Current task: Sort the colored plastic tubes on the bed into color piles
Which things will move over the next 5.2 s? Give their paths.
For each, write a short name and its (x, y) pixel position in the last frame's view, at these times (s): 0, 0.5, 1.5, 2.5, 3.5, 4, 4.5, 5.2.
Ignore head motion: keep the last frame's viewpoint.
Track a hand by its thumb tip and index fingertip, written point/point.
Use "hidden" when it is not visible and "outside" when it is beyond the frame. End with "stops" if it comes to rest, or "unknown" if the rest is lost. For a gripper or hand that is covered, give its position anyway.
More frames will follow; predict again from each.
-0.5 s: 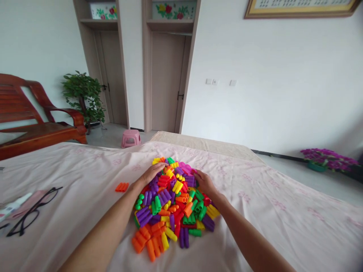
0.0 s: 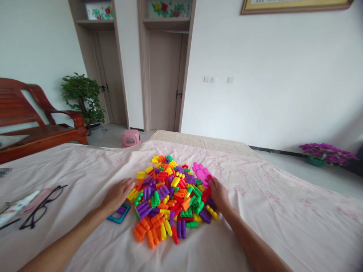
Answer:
pink paw-shaped plastic scoop: (201, 173) (188, 166) (163, 157) (183, 162) (194, 175) (203, 184) (194, 175) (225, 186)
pile of colored plastic tubes: (170, 198) (174, 202) (171, 201) (173, 202) (174, 209) (182, 206) (185, 209) (177, 203)
teal square plastic frame: (119, 213) (125, 215) (136, 219) (136, 219) hidden hidden hidden hidden
right hand: (210, 180)/(206, 178) (198, 174)/(196, 179) (174, 159)/(170, 159) (192, 176)/(190, 176) unknown

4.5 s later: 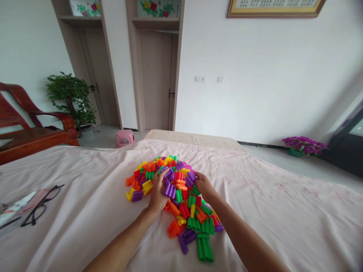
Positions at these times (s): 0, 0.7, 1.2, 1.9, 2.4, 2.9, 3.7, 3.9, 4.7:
pink paw-shaped plastic scoop: (185, 167) (212, 176) (203, 188) (190, 157) (182, 159) (174, 160) (181, 159) (190, 159) (188, 168)
pile of colored plastic tubes: (177, 196) (170, 191) (169, 190) (169, 193) (170, 193) (169, 194) (174, 195) stops
left hand: (172, 183)/(170, 169) (211, 262)/(213, 221) (203, 239)/(204, 217) (154, 170)/(151, 162) (154, 175)/(143, 164) (158, 171)/(154, 160) (168, 179)/(169, 161) (165, 198)/(161, 169) (167, 192)/(163, 174)
right hand: (192, 183)/(188, 177) (223, 187)/(220, 178) (216, 201)/(210, 193) (198, 167)/(197, 159) (187, 164)/(186, 159) (179, 168)/(177, 162) (193, 169)/(189, 159) (203, 170)/(200, 159) (197, 178)/(194, 168)

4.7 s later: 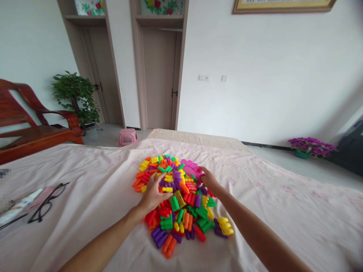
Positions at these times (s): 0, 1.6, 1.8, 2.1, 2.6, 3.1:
pink paw-shaped plastic scoop: (191, 168) (170, 155) (173, 154) (198, 158) (200, 173) (180, 163)
pile of colored plastic tubes: (179, 198) (174, 202) (175, 200) (179, 204) (170, 196) (167, 195)
left hand: (171, 193)/(166, 175) (153, 150)/(158, 149) (153, 151)/(160, 149) (180, 186)/(184, 177) (196, 235)/(202, 219) (170, 192)/(173, 182)
right hand: (201, 179)/(197, 168) (178, 163)/(173, 155) (182, 162)/(178, 153) (210, 167)/(208, 157) (211, 185)/(207, 176) (189, 177)/(185, 166)

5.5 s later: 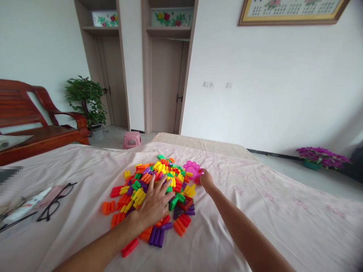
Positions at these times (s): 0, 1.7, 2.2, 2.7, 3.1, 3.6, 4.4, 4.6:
pink paw-shaped plastic scoop: (193, 170) (182, 168) (147, 148) (148, 154) (158, 158) (164, 152) (172, 165) (154, 153)
pile of colored plastic tubes: (153, 193) (156, 198) (154, 196) (156, 193) (156, 197) (162, 204) (161, 204) (159, 206)
left hand: (171, 205)/(175, 195) (149, 160)/(150, 155) (140, 152)/(139, 151) (142, 158)/(143, 157) (151, 162)/(152, 161) (157, 156)/(157, 154) (165, 165)/(166, 165) (146, 157)/(148, 155)
right hand: (196, 176)/(195, 170) (193, 176)/(191, 167) (193, 177)/(190, 169) (199, 187)/(194, 184) (199, 187)/(194, 185) (204, 187)/(200, 183) stops

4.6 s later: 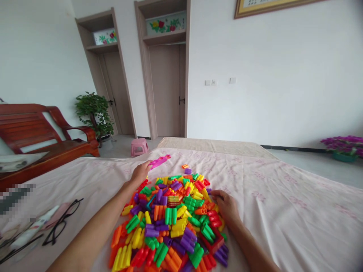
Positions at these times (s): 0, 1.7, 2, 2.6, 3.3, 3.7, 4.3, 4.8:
pink paw-shaped plastic scoop: (159, 161) hidden (187, 163) (199, 189) (223, 179) (206, 184) stops
pile of colored plastic tubes: (169, 221) hidden (182, 219) (173, 236) (172, 232) (173, 235) (186, 238) (184, 232)
right hand: (218, 199)/(211, 194) (218, 199)/(211, 194) (218, 199)/(211, 194) (210, 202)/(204, 186) (224, 189)/(221, 187) (214, 196)/(210, 193) (212, 195)/(209, 199) (212, 194)/(209, 200)

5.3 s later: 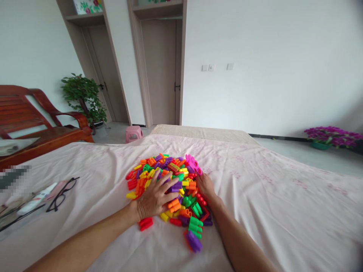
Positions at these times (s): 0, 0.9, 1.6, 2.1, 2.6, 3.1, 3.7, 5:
pink paw-shaped plastic scoop: (193, 164) (195, 162) (197, 161) (200, 160) (198, 162) (205, 161) stops
pile of colored plastic tubes: (167, 189) (164, 185) (164, 183) (166, 185) (167, 186) (172, 192) (174, 189) (176, 181)
left hand: (172, 204)/(178, 197) (201, 240)/(198, 228) (180, 177)/(183, 174) (141, 171)/(142, 160) (152, 163)/(155, 159) (157, 157)/(159, 154) (162, 161)/(165, 154) (191, 203)/(199, 195)
right hand: (196, 173)/(194, 176) (198, 171)/(195, 176) (199, 170)/(195, 173) (203, 169)/(200, 170) (201, 170)/(199, 169) (209, 168)/(206, 170) stops

